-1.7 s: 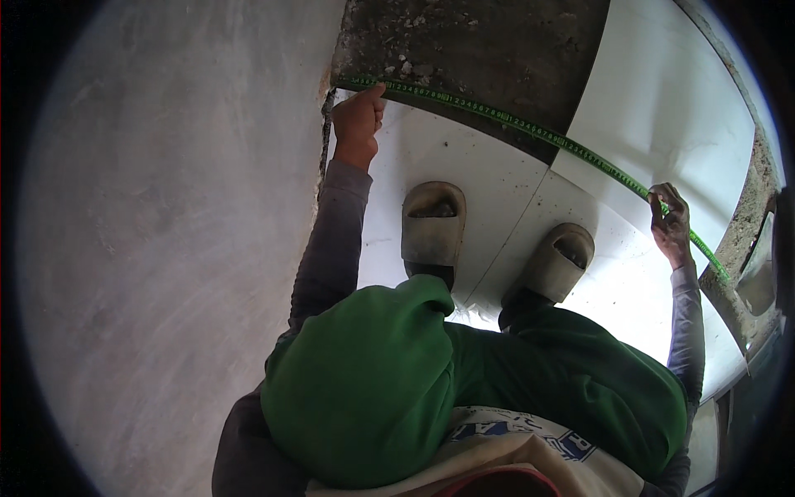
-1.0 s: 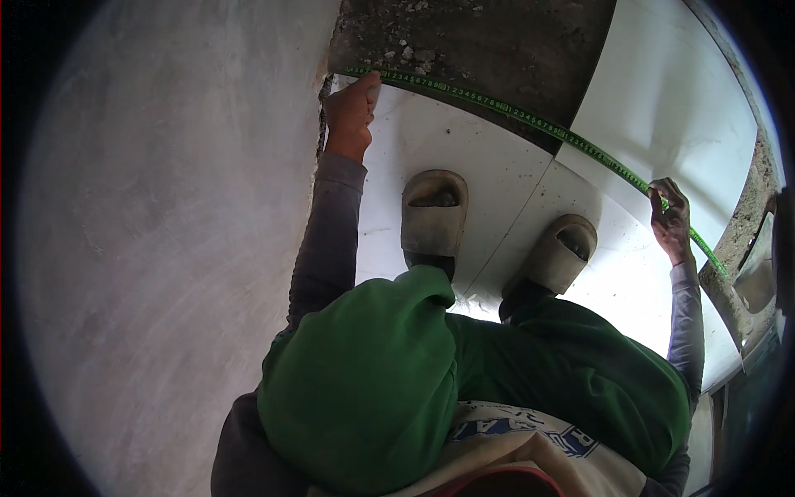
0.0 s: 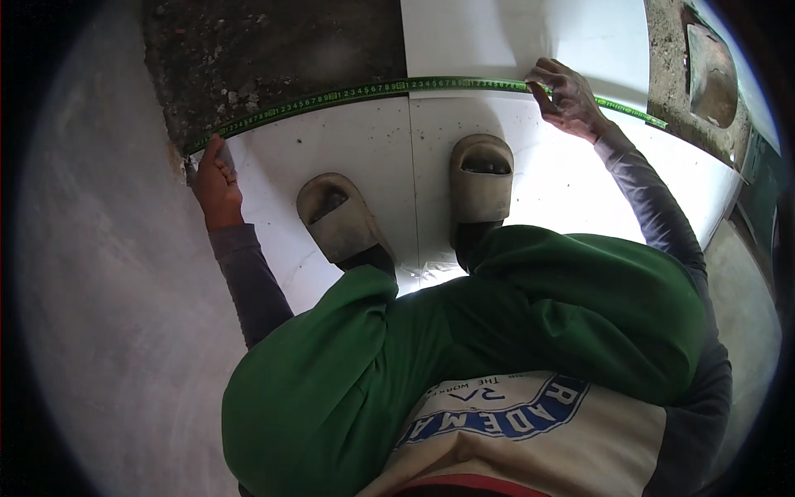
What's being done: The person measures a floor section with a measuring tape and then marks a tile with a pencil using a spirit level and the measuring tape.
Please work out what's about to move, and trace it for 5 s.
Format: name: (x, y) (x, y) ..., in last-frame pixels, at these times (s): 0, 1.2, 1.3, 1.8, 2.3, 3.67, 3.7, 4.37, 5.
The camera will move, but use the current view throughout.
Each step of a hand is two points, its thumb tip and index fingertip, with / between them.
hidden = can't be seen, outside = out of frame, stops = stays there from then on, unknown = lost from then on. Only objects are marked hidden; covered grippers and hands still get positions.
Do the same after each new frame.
left hand: (213, 136)/(215, 141) (222, 145)/(226, 145) (228, 130)/(235, 140) (227, 135)/(242, 143) (225, 136)/(241, 144) (221, 135)/(228, 140) (219, 137)/(226, 142) (216, 134)/(217, 146) (221, 127)/(218, 135)

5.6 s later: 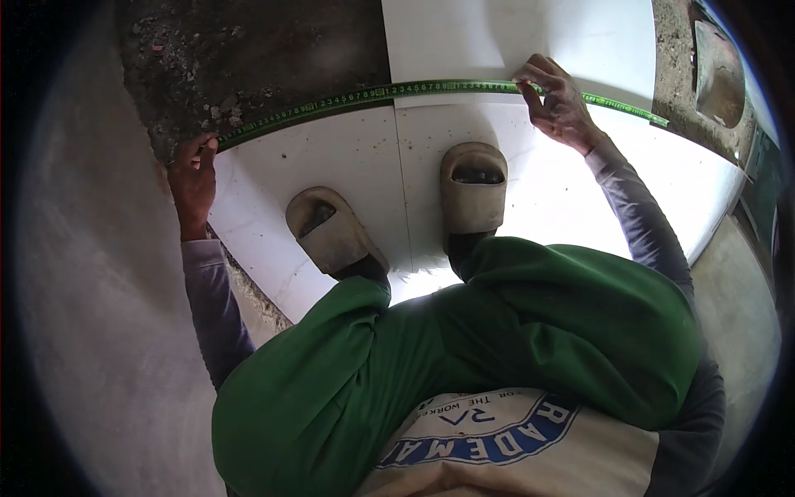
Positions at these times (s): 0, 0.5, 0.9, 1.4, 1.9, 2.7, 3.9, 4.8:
green measuring tape strip: (404, 88) (404, 89) (403, 88) (402, 87) (401, 87) (405, 88) (386, 77) (392, 86)
left hand: (213, 141)/(213, 135) (211, 139)/(211, 133) (211, 138)/(211, 132) (211, 138)/(211, 131) (210, 137)/(210, 130) (216, 135)/(216, 127) (231, 117)/(229, 113) (243, 126)/(243, 121)
right hand: (525, 82)/(520, 81) (523, 85)/(519, 82) (524, 84)/(521, 82) (522, 82)/(519, 81) (524, 83)/(519, 81) (531, 86)/(527, 82) (543, 73)/(532, 65) (535, 75)/(525, 71)

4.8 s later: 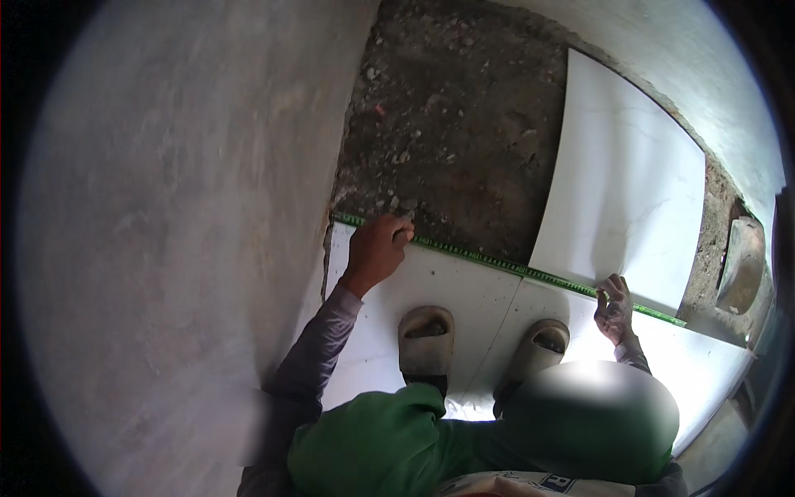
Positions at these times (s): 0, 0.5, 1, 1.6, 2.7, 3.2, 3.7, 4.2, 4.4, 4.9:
green measuring tape strip: (524, 271) (560, 203) (592, 98) (581, 71) (556, 72) (555, 71) (552, 70) (557, 73) stops
left hand: (409, 235)/(409, 230) (443, 167)/(444, 150) (467, 169)/(451, 134) (465, 168)/(450, 134) (461, 168)/(449, 136) (460, 167)/(448, 136) (460, 168)/(447, 136) (467, 168)/(450, 136) stops
right hand: (604, 290)/(600, 287) (624, 235)/(622, 236) (644, 133)/(640, 127) (622, 91)/(615, 79) (604, 95)/(601, 84) (606, 97)/(603, 85) (603, 93)/(601, 84) (613, 95)/(609, 86) stops

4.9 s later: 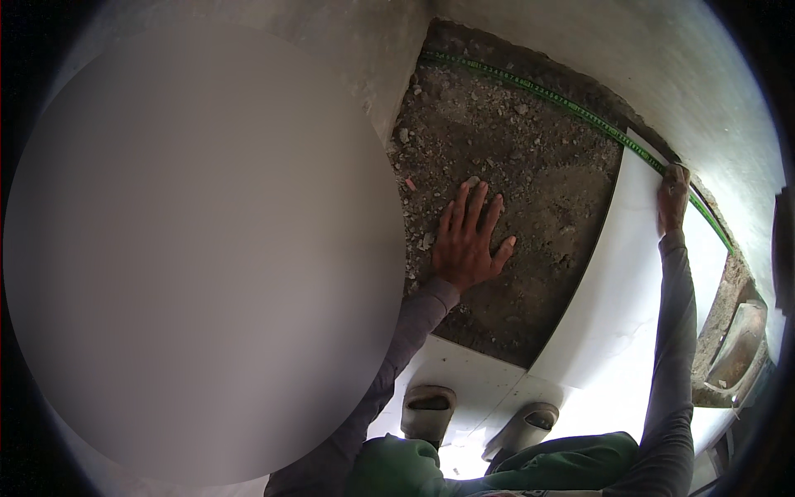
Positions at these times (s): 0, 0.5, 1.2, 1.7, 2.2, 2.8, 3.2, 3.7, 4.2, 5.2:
green measuring tape strip: (621, 138) (619, 137) (624, 138) (624, 138) (624, 138) (626, 136) (624, 131) (626, 133) (617, 129) (641, 443)
left hand: (511, 238)/(498, 198) (507, 239)/(501, 199) (502, 235)/(497, 198) (501, 234)/(497, 196) (502, 233)/(498, 196) (502, 234)/(499, 196) (504, 235)/(499, 197) (508, 237)/(498, 196) (509, 239)/(499, 198) (417, 414)/(417, 383)
right hand: (673, 174)/(667, 166) (667, 176)/(665, 166) (661, 172)/(662, 160) (660, 168)/(660, 161) (646, 156)/(647, 146) (646, 157)/(647, 144) (647, 160)/(649, 143) (655, 160)/(653, 147) (656, 159)/(654, 147) (645, 471)/(650, 465)

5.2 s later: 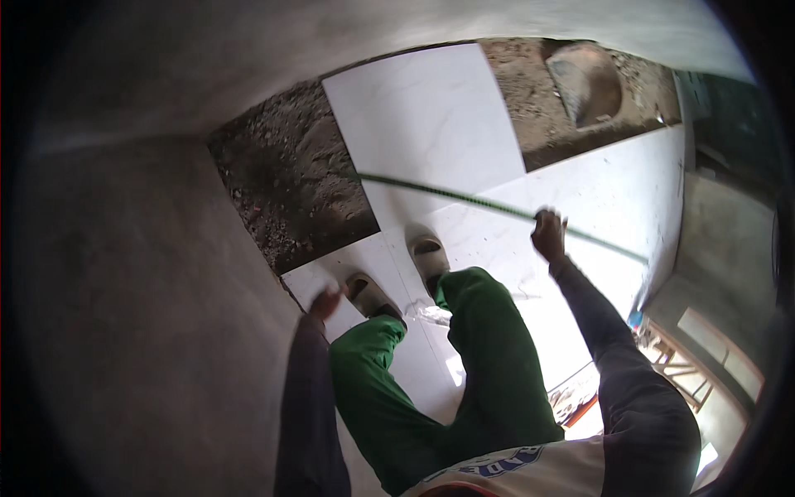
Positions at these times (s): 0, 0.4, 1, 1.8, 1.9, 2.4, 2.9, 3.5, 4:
green measuring tape strip: (509, 210) (520, 385) (556, 388) (600, 400) (605, 395) (610, 383) (622, 428) (609, 430) (601, 430)
left hand: (346, 296)/(339, 283) (387, 420)/(366, 394) (471, 419)/(455, 400) (671, 225)/(665, 221) (690, 223)/(684, 220) (687, 307)/(684, 304) (668, 327)/(666, 324) (654, 398)/(651, 396) (636, 391)/(635, 387)
right hand: (539, 224)/(539, 218) (544, 444)/(548, 443) (538, 426)/(534, 427) (592, 418)/(586, 419) (605, 404)/(596, 407) (617, 382)/(606, 387) (618, 428)/(616, 428) (603, 422)/(602, 423) (602, 433)/(599, 433)

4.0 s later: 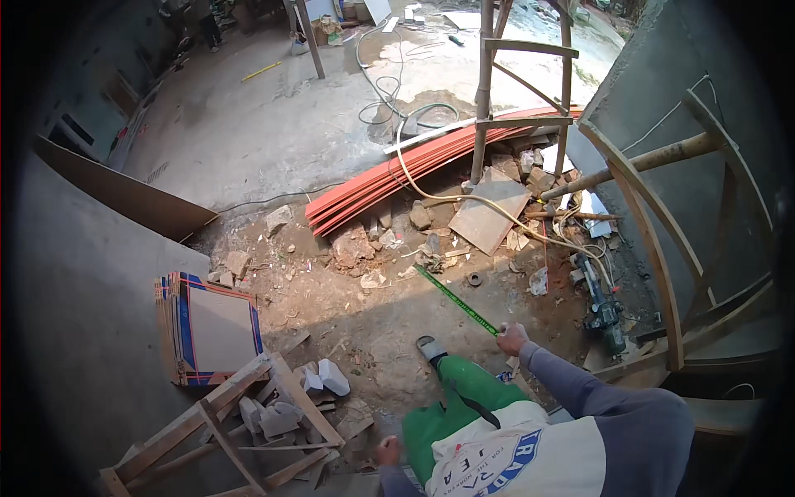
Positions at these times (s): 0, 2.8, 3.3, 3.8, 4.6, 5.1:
green measuring tape strip: (457, 301) (350, 47) (357, 56) (406, 26) (430, 15) (449, 9)
right hand: (500, 339)/(501, 333) (331, 58)/(331, 61) (333, 58)/(334, 61) (385, 27)/(384, 30) (417, 12)/(416, 13) (433, 5)/(433, 6)

